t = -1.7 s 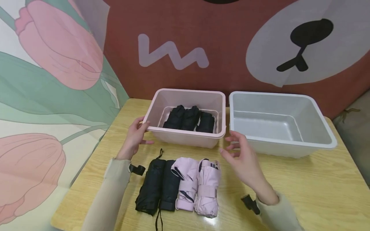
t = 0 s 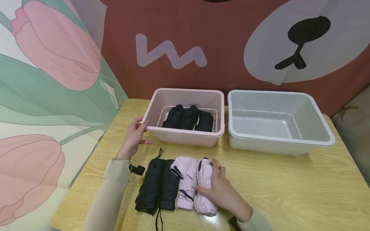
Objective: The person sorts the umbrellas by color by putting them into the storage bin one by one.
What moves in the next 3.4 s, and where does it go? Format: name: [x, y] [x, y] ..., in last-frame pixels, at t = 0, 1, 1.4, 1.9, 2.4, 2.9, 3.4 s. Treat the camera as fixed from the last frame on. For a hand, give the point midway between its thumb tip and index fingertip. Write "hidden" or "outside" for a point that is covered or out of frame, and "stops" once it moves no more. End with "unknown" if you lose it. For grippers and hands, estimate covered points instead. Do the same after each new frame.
pink folded umbrella: [205, 186] [211, 187] [214, 180] [220, 175] [231, 166] [241, 159] [249, 150]
right hand: [206, 173] [213, 174] [218, 169] [224, 164] [235, 159] [244, 151] [255, 144]

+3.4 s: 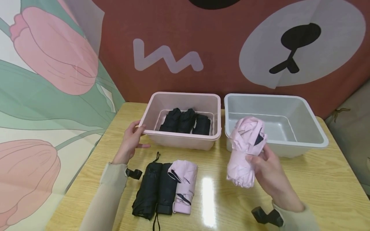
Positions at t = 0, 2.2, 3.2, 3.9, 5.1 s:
pink folded umbrella: [245, 152] [261, 115] [254, 111] [252, 112] [239, 125]
right hand: [251, 146] [263, 115] [259, 108] [256, 109] [257, 114]

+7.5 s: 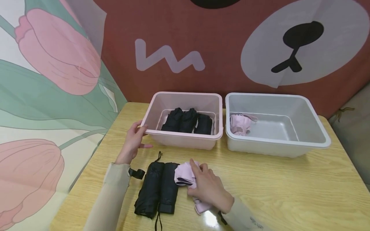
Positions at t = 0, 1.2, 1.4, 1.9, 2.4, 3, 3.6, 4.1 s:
pink folded umbrella: [193, 185] [194, 183] [196, 182] [200, 180] [206, 170] [218, 155] [242, 141] [263, 129]
right hand: [191, 175] [195, 175] [197, 174] [200, 173] [209, 165] [221, 154] [241, 139] [264, 126]

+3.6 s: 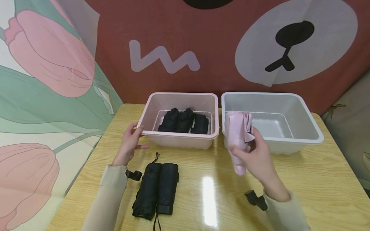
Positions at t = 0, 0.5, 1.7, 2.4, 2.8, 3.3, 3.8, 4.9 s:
pink folded umbrella: [238, 140] [259, 127] [281, 113] [279, 109] [279, 110] [278, 111] [280, 112] [251, 124]
right hand: [237, 137] [259, 124] [285, 107] [284, 104] [282, 105] [280, 107] [282, 107] [279, 105]

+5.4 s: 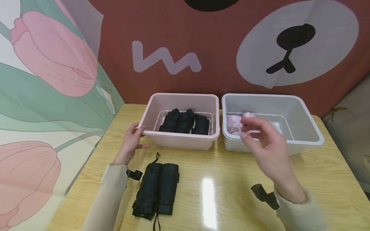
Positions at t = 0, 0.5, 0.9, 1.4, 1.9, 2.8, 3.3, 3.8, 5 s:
black folded umbrella: [167, 189] [167, 189] [167, 189] [166, 189] [166, 189] [180, 181] [180, 181] [180, 181] [184, 178]
right hand: [243, 128] [191, 160] [175, 169] [164, 176] [162, 178] [174, 180] [176, 181] [177, 179] [184, 175]

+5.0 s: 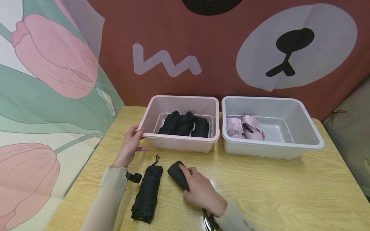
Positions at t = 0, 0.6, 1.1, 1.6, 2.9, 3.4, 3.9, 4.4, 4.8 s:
black folded umbrella: [184, 180] [187, 175] [189, 171] [194, 165] [209, 135] [215, 123] [213, 116] [212, 113] [210, 113]
right hand: [184, 178] [187, 171] [189, 168] [194, 160] [212, 131] [217, 119] [215, 111] [213, 108] [212, 109]

